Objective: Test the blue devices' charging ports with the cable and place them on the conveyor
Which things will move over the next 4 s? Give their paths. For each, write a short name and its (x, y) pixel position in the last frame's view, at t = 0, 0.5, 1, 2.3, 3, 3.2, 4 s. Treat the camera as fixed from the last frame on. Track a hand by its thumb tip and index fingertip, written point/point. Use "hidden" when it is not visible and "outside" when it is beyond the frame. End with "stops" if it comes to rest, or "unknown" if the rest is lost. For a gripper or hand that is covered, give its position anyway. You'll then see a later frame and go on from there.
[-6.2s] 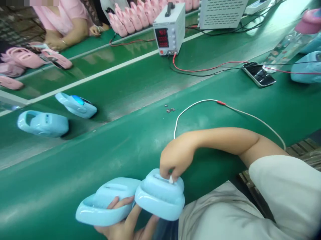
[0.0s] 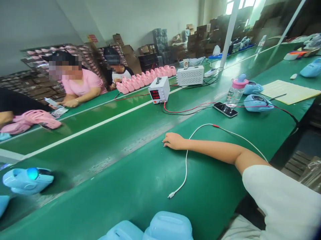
right hand: (165, 145)/(164, 145) (158, 153)/(158, 153) outside outside outside outside outside

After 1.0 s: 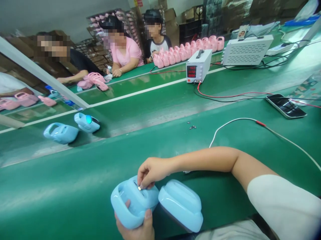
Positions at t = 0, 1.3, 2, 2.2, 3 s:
light blue handled speaker: (134, 200) (137, 198) (140, 204) stops
left hand: (147, 206)/(126, 203) (153, 203)/(129, 197) (161, 217)/(133, 205) (162, 215)/(135, 204) (158, 212)/(137, 202)
right hand: (139, 192)/(139, 187) (145, 192)/(132, 178) (143, 192)/(133, 183) stops

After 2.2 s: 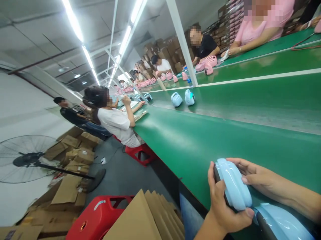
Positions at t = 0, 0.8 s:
left hand: (255, 217)/(228, 179) (251, 210)/(229, 178)

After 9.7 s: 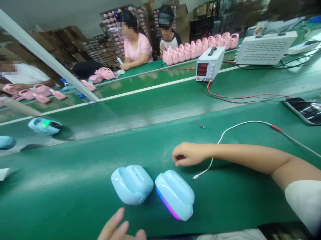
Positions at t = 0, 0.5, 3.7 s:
light blue handled speaker: (132, 184) (131, 185) (173, 176)
light blue handled speaker: (175, 195) (175, 195) (149, 111)
left hand: (140, 220)/(129, 220) (144, 188)/(123, 183) (154, 116)/(143, 108)
right hand: (177, 166)/(178, 165) (136, 179)/(127, 172) (198, 131)/(195, 131)

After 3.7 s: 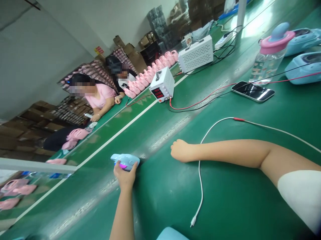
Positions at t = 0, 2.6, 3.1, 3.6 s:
light blue handled speaker: (125, 161) (108, 179) stops
right hand: (180, 156)/(178, 157) outside (172, 215)/(175, 211) (177, 220)/(179, 215)

